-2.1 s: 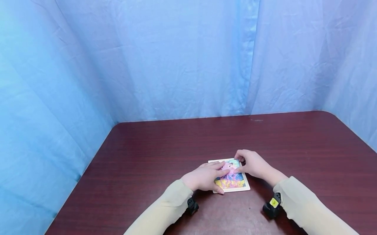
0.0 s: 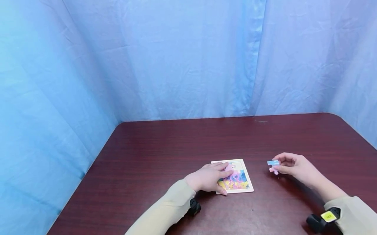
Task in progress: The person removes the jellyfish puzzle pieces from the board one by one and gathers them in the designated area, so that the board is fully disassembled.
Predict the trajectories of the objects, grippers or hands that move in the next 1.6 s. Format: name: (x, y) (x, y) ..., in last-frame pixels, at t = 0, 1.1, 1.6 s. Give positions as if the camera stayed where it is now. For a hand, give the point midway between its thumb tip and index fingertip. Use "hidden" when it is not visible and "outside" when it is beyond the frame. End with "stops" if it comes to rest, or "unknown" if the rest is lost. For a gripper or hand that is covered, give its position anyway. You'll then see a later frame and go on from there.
blue and pink corner puzzle piece: (274, 166) (292, 168) (292, 169)
right hand: (274, 164) (293, 167) (293, 167)

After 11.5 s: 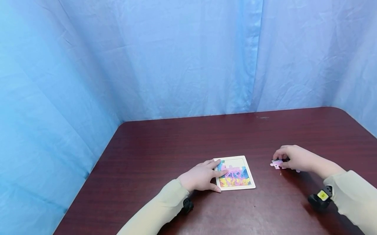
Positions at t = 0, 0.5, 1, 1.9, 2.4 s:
right hand: (278, 164) (279, 164) (274, 165) (250, 165) (236, 164)

